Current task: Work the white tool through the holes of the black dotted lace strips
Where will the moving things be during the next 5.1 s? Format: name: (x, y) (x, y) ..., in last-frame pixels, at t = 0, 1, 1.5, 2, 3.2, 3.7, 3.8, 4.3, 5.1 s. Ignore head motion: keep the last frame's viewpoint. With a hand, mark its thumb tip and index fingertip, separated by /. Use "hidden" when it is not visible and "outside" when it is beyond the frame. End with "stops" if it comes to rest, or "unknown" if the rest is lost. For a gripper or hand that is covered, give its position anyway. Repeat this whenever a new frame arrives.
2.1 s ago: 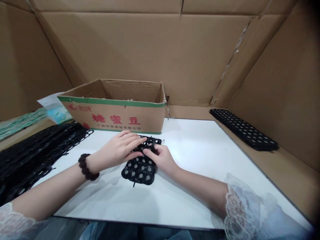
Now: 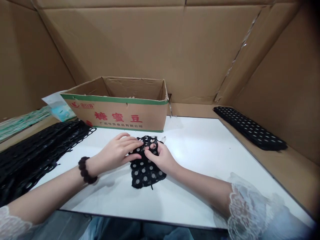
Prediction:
black dotted lace strips: (146, 164) (147, 164) (147, 163) (143, 157) (140, 157) (138, 155) (140, 156) (139, 157) (144, 159)
left hand: (141, 159)/(146, 145) (117, 87)/(114, 84) (139, 149)/(144, 144) (120, 87)/(117, 80) (147, 148)/(147, 154) (116, 87)/(117, 86) (123, 103)/(127, 100) (127, 112)/(133, 115) (139, 142)/(140, 146)
right hand: (146, 150)/(152, 151) (149, 151)/(150, 150) (149, 148)/(151, 147) (147, 155)/(148, 144) (143, 156)/(150, 160) (143, 156)/(147, 159) (142, 155)/(144, 156) (144, 155)/(139, 153) (144, 154)/(143, 153)

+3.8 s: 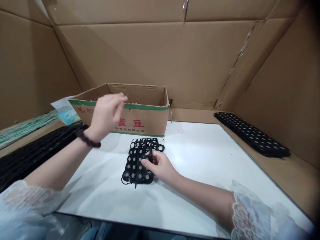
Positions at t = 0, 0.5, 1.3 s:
left hand: (126, 109)/(129, 106) (129, 118)/(134, 121) (140, 146)/(141, 151)

